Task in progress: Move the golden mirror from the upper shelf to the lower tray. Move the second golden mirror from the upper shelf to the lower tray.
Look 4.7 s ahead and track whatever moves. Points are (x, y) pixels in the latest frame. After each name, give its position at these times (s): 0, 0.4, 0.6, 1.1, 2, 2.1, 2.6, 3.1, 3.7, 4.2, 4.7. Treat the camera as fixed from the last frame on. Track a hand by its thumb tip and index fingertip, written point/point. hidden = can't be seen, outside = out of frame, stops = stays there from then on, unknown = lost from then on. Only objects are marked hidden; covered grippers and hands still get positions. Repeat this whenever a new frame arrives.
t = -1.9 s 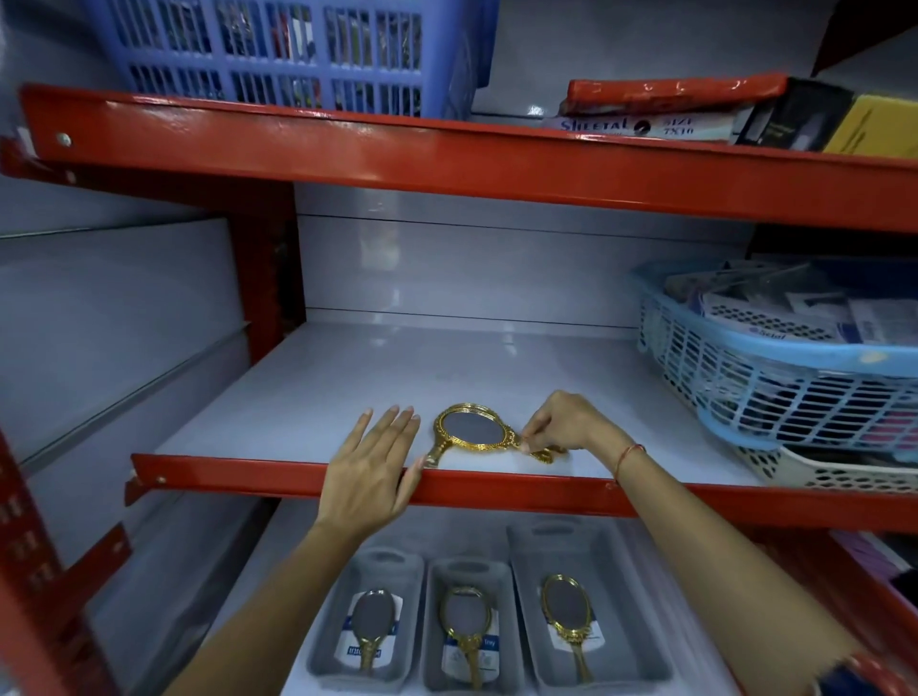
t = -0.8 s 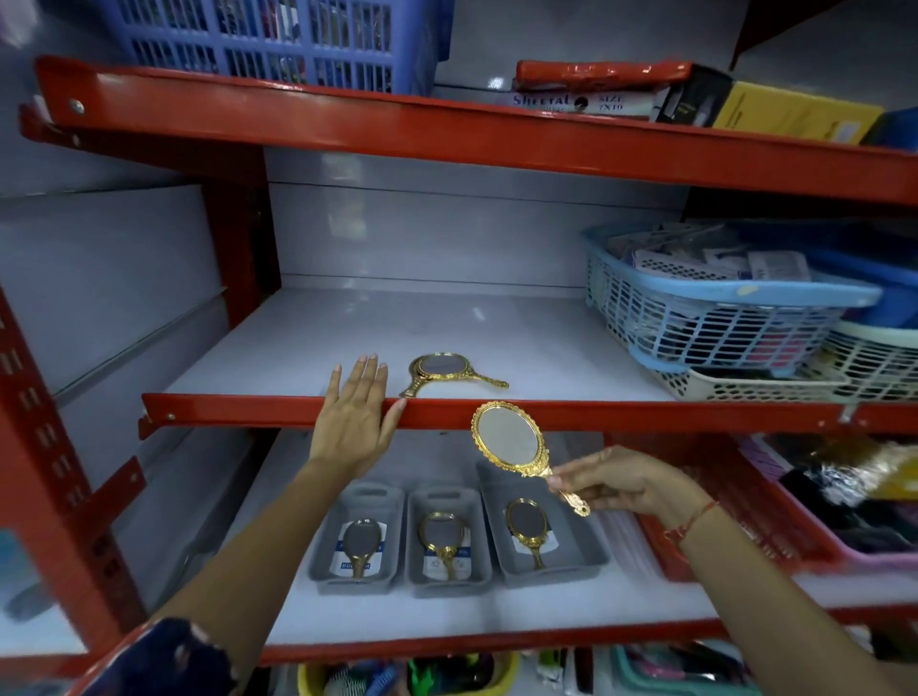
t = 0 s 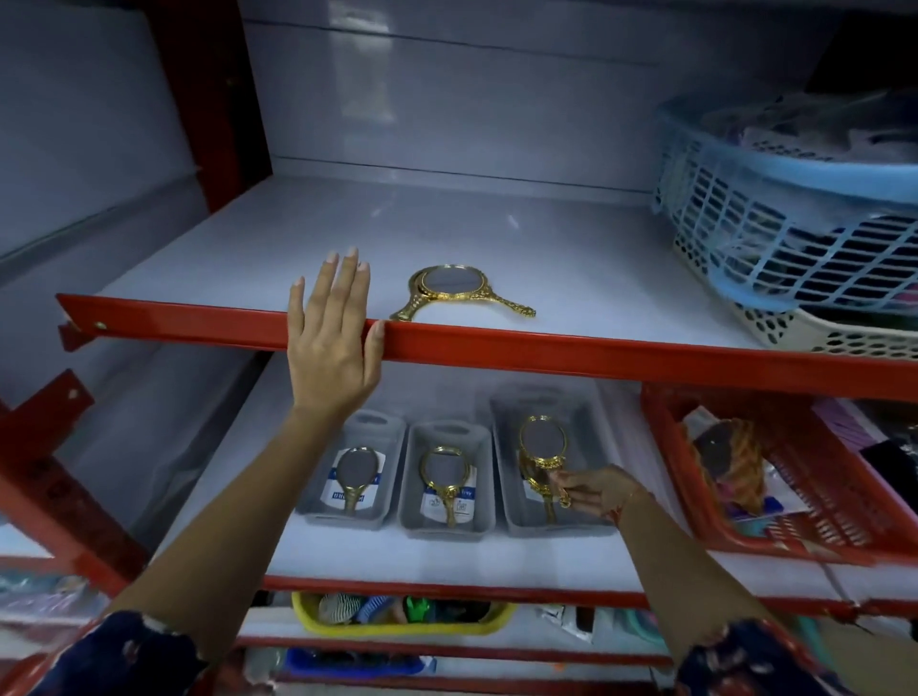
ornate oval golden hand mirror: (545, 451) (544, 468) (544, 467) (534, 470) stops
round golden hand mirror: (466, 286) (466, 286) (466, 286) (466, 286) (466, 286) (459, 283) (474, 252) (462, 419) (445, 465) (448, 476) (450, 476)
left hand: (378, 311)/(358, 262) (376, 310)/(356, 259) (377, 310)/(357, 259) (376, 315)/(360, 264) (375, 324)/(368, 285) (376, 325)/(367, 285) (374, 328)/(367, 284) (375, 333)/(369, 301) stops
right hand: (554, 485)/(555, 483) (543, 504)/(553, 505) (539, 505)/(561, 506) (536, 472)/(550, 479) (487, 291)/(508, 292) (485, 304)/(502, 296) (506, 286)/(497, 281) (487, 473)/(485, 459) (449, 492)/(447, 489) (450, 508)/(457, 503) (463, 466)/(457, 465)

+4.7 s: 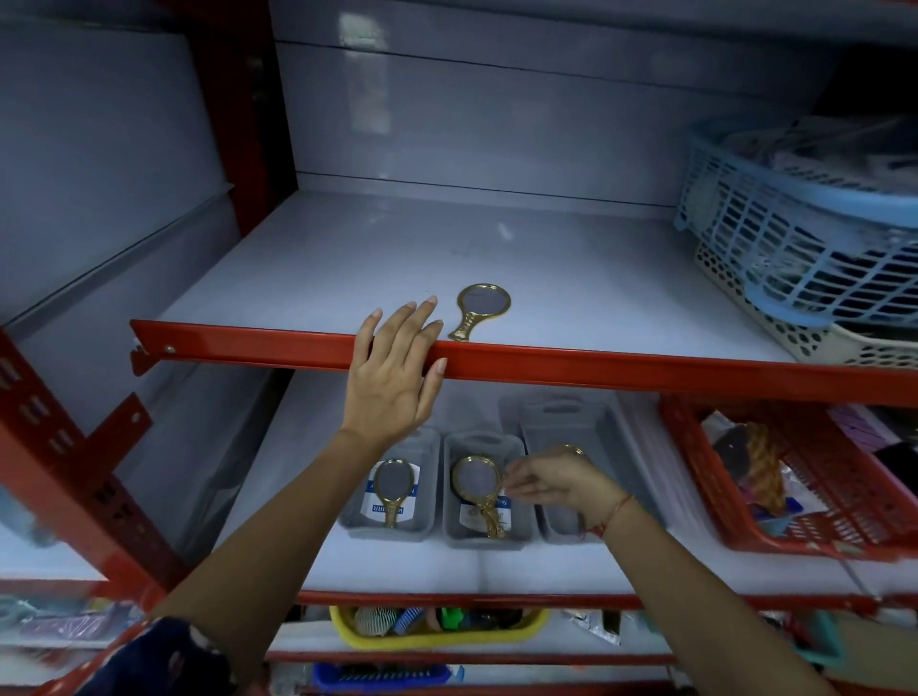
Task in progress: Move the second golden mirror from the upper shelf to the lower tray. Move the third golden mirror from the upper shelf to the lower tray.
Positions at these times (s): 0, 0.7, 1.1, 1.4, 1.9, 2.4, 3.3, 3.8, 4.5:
small golden hand mirror: (480, 306) (472, 306) (484, 306) (484, 307) (487, 269) (465, 459) (391, 481) stops
left hand: (440, 351)/(432, 323) (399, 325)/(375, 309) (393, 321)/(378, 313) (393, 323)/(379, 311) (392, 325)/(378, 309) (383, 318)/(378, 307) (386, 321)/(387, 281) (388, 454)/(387, 399) (362, 443)/(389, 479)
right hand: (511, 477)/(503, 477) (455, 309)/(490, 319) (499, 327)/(518, 326) (500, 329)/(519, 327) (506, 315)/(494, 311) (494, 497)/(484, 489) (403, 513)/(395, 504) (424, 486)/(413, 486) (409, 497)/(403, 494)

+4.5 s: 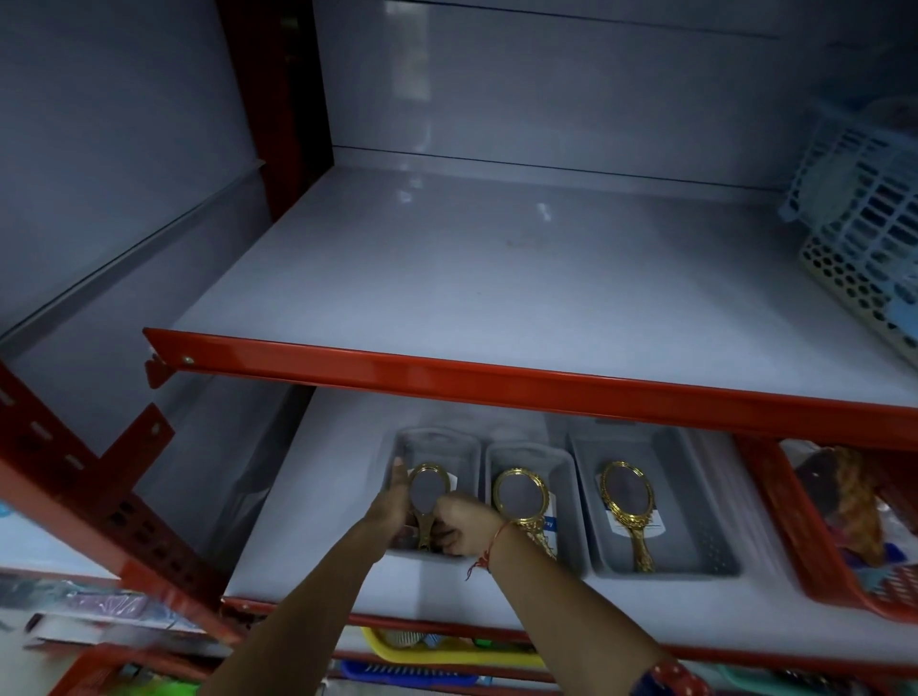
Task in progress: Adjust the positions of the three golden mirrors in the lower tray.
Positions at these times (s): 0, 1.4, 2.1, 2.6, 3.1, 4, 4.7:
ornate oval golden hand mirror: (630, 504) (630, 504) (630, 504) (630, 504) (632, 500) (634, 502) (641, 541)
left hand: (398, 455)/(425, 491) (517, 474)/(523, 506) (518, 487)/(529, 523) (514, 485)/(527, 527) (579, 473)/(601, 496) (630, 498)/(651, 528) (597, 535)/(587, 535)
right hand: (447, 516)/(441, 516) (546, 512)/(535, 519) (550, 525)/(540, 531) (547, 531)/(531, 545) (657, 517)/(650, 512) (656, 534)/(652, 540) (641, 563)/(650, 590)

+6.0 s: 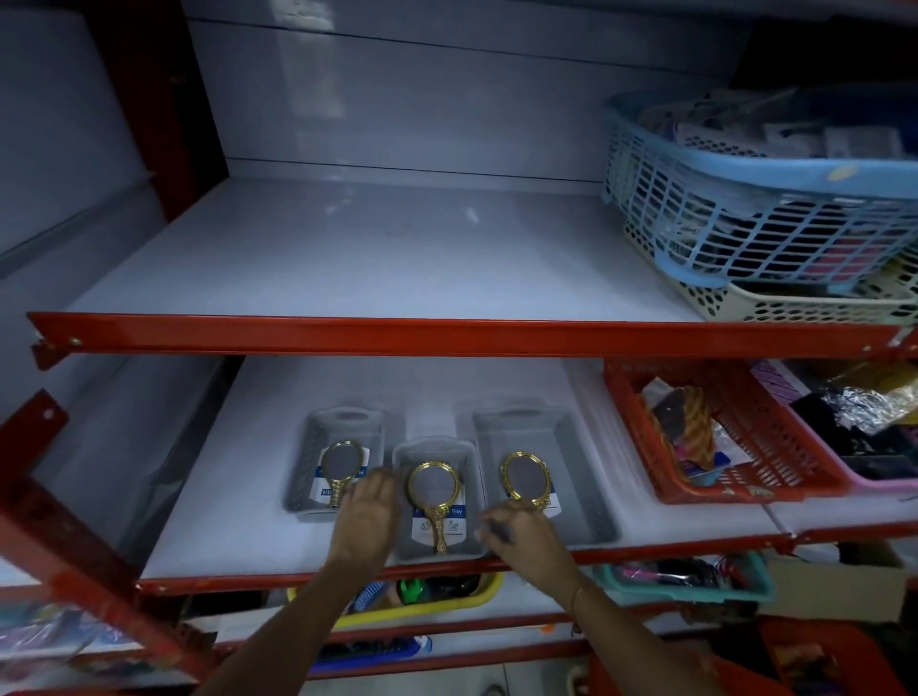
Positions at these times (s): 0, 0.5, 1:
small grey plastic tray: (337, 462) (340, 484) (340, 503)
left hand: (390, 499)/(395, 464) (343, 542)/(375, 512) (353, 571)/(375, 550)
right hand: (479, 529)/(477, 518) (442, 560)/(443, 548) (443, 559)/(444, 558)

